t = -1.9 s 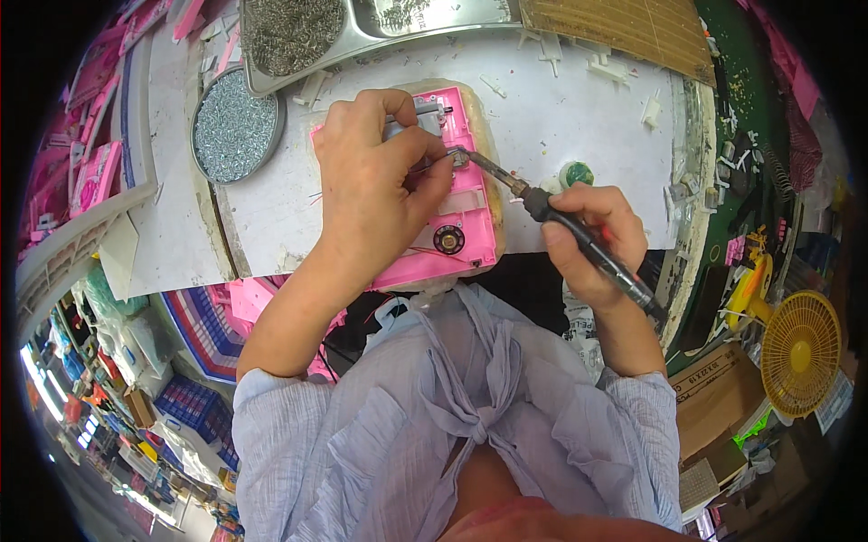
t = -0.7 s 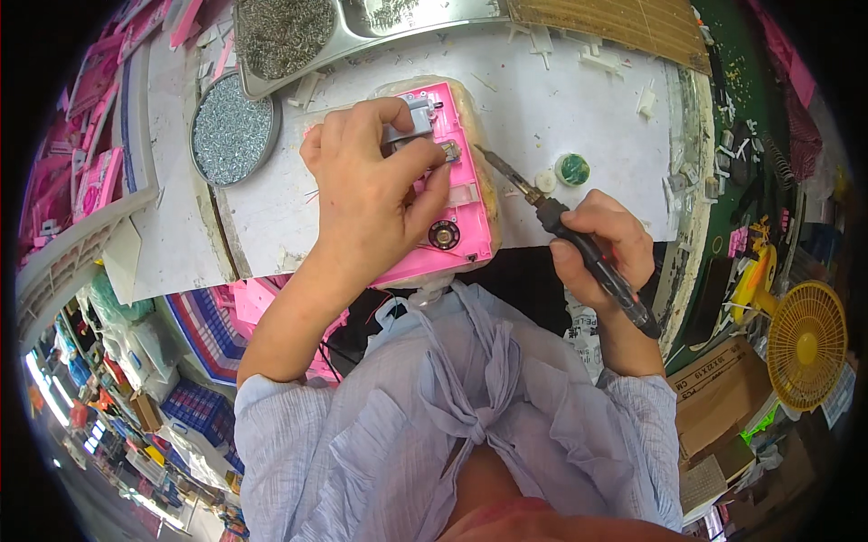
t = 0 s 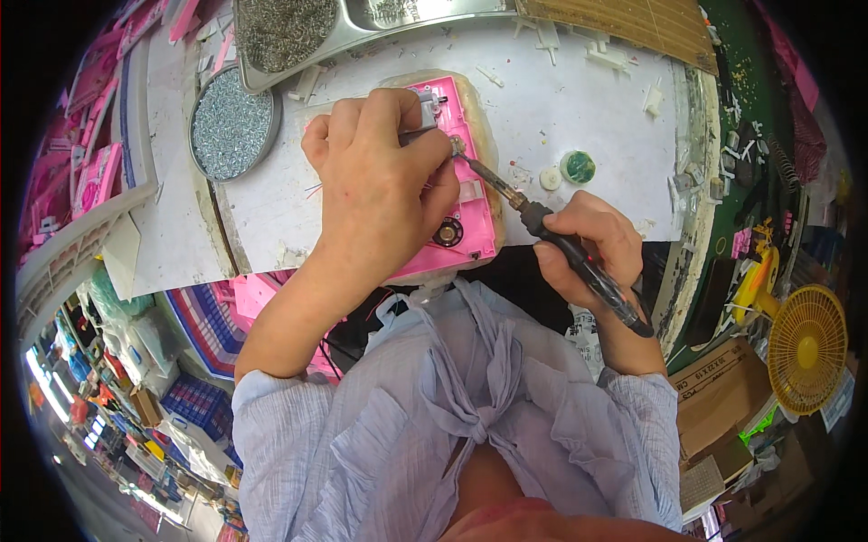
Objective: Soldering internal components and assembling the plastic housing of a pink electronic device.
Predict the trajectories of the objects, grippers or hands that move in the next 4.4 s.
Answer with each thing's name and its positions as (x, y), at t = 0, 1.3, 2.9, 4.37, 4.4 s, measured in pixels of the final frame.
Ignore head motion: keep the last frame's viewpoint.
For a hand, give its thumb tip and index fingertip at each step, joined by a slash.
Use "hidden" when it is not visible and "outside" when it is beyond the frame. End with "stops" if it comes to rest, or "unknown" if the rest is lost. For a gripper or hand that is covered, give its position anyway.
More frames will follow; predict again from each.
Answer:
black soldering iron: (562, 241) (586, 238) (439, 119) (514, 225) (514, 224)
pink device housing with electronics: (419, 183) (402, 182) (398, 191) stops
left hand: (441, 170)/(436, 157) (357, 182)/(337, 155) (376, 147)/(369, 142) (384, 155)/(375, 154) (383, 154)/(375, 154)
right hand: (530, 243)/(550, 216) (558, 236)/(581, 213) (410, 146)/(402, 82) (481, 211)/(475, 202) (483, 211)/(476, 203)

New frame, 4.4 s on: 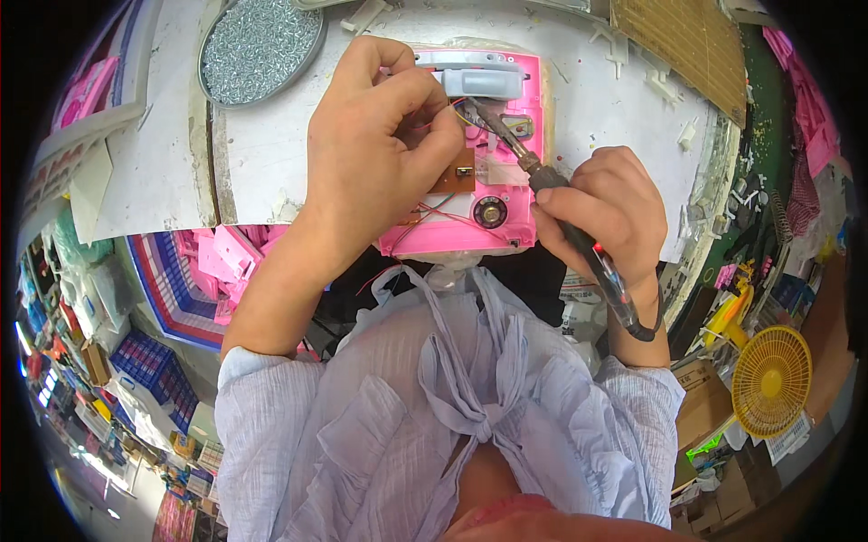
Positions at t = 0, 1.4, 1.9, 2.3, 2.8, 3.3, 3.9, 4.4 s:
black soldering iron: (572, 220) (575, 202) (589, 210) (616, 217) (653, 217) (566, 135) (628, 181) (620, 253)
left hand: (442, 113)/(434, 111) (441, 110)/(429, 110) (443, 107)/(428, 109) (445, 108)/(428, 107) (480, 175)/(493, 159) (490, 160)/(490, 149) (479, 176)/(483, 161) (465, 193)/(477, 183)
right hand: (533, 199)/(547, 190) (535, 187)/(559, 162) (551, 199)/(576, 172) (579, 208)/(615, 186) (616, 210)/(654, 184) (517, 158)/(553, 93) (577, 183)/(613, 140) (587, 254)/(591, 233)

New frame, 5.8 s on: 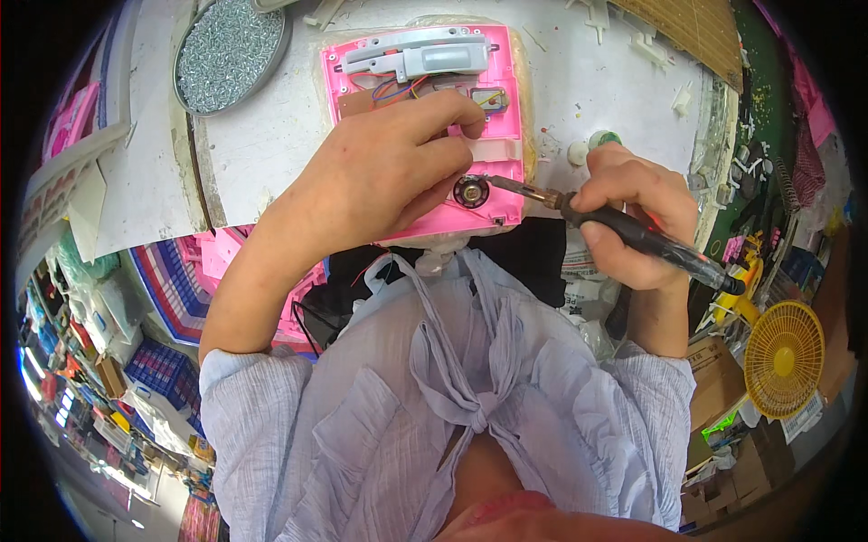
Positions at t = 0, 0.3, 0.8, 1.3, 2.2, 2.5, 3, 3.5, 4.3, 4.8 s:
black soldering iron: (617, 226) (634, 227) (615, 226) (613, 222) (619, 213) (647, 233) (675, 240) (769, 298) hidden hidden
left hand: (443, 174)/(455, 160) (444, 175)/(454, 163) (446, 180)/(459, 166) (448, 182)/(455, 169) (449, 184)/(450, 171) (447, 181)/(452, 170) (414, 185)/(444, 160) (403, 181)/(432, 157) (417, 191)/(448, 163) (438, 143)/(471, 101)
right hand: (583, 224)/(581, 198) (602, 228)/(603, 196) (580, 228)/(578, 204) (580, 227)/(578, 200) (577, 211)/(573, 182) (618, 234)/(619, 199) (665, 243)/(669, 208) (776, 278)/(780, 273) (631, 180)/(638, 157) (493, 104)/(519, 99)

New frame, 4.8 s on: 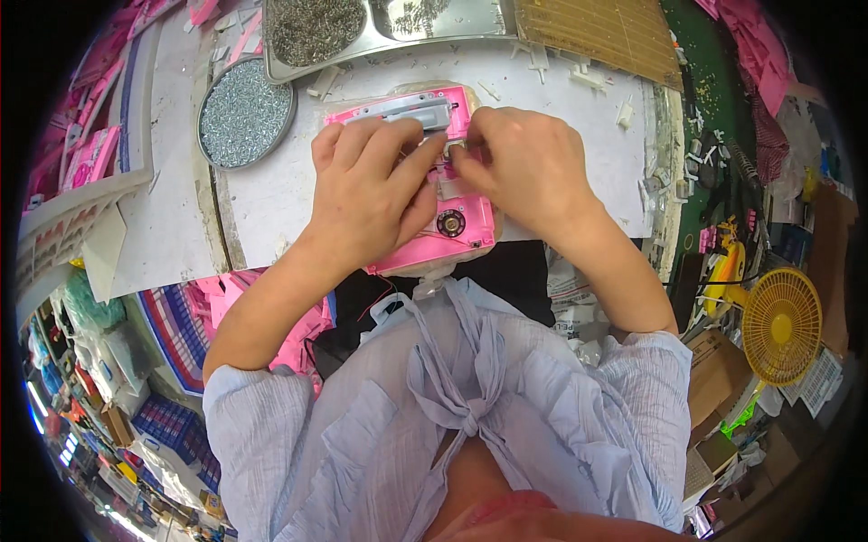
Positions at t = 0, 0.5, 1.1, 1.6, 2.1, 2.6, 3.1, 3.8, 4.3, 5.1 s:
pink plastic back cover: hidden hidden hidden hidden (735, 119) (401, 93) (603, 111) (425, 173) (422, 173) (417, 176)
left hand: (421, 186)/(442, 149) (429, 166)/(439, 144) (431, 147)/(440, 125) (433, 157)/(433, 122) (426, 137)/(440, 61) (397, 150)/(402, 113) (476, 220)/(473, 145) (383, 196)/(340, 122) (379, 192)/(358, 128) (309, 175)/(300, 149)
right hand: (461, 150)/(482, 142) (451, 182)/(460, 172) unknown

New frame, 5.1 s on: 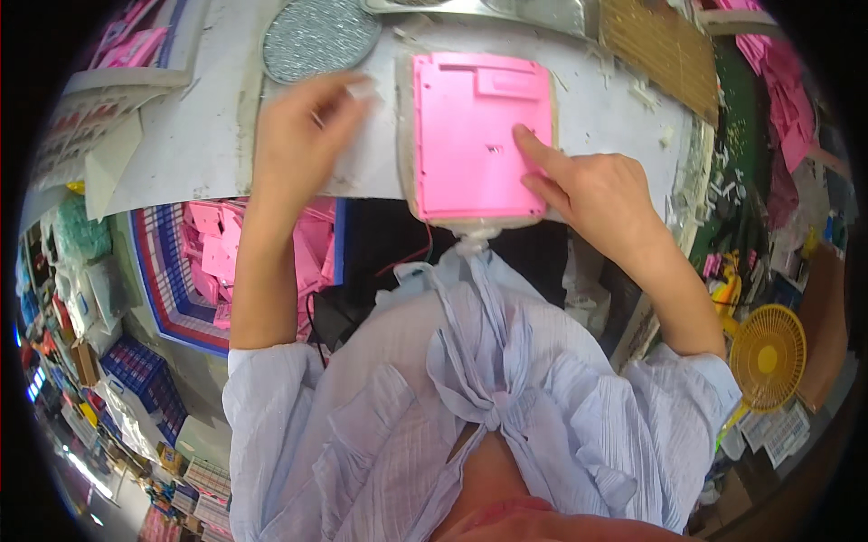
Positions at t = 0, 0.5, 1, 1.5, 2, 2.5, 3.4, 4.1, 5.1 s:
left hand: (370, 112)/(366, 85) (311, 50)/(304, 51) (418, 89)/(404, 90) (349, 48)/(330, 44) (322, 52)/(314, 48) (475, 118)/(488, 104) (317, 52)/(307, 48) (290, 35)/(278, 43) (488, 178)/(494, 165)
right hand: (532, 179)/(519, 139) (336, 24)/(341, 14) (340, 16)/(347, 8) outside (544, 48)/(536, 45) (530, 70)/(532, 60) (425, 9)/(420, 1) (439, 61)/(447, 44) unknown

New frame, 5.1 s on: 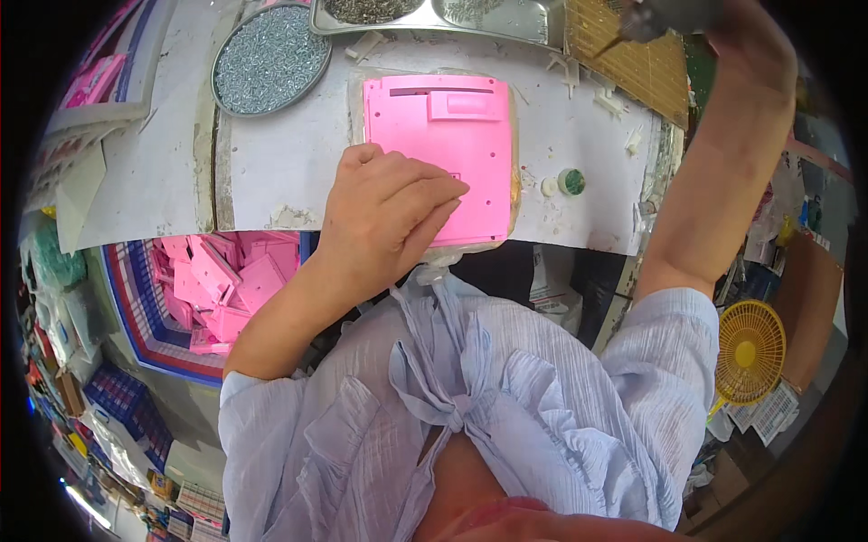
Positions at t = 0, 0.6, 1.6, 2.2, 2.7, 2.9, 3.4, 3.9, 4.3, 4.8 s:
dark gray electric screwdriver: hidden (672, 224) (685, 298) (652, 342) (641, 306) (694, 252) (674, 62) (716, 92) (635, 129) outside
left hand: (447, 205)/(452, 193) (445, 202)/(440, 186) (258, 45)/(240, 54) (444, 206)/(434, 195) (446, 202)/(431, 194) (445, 207)/(432, 198) (442, 213)/(435, 199) (448, 206)/(440, 190) (420, 200)/(403, 189) (362, 168)/(339, 173)

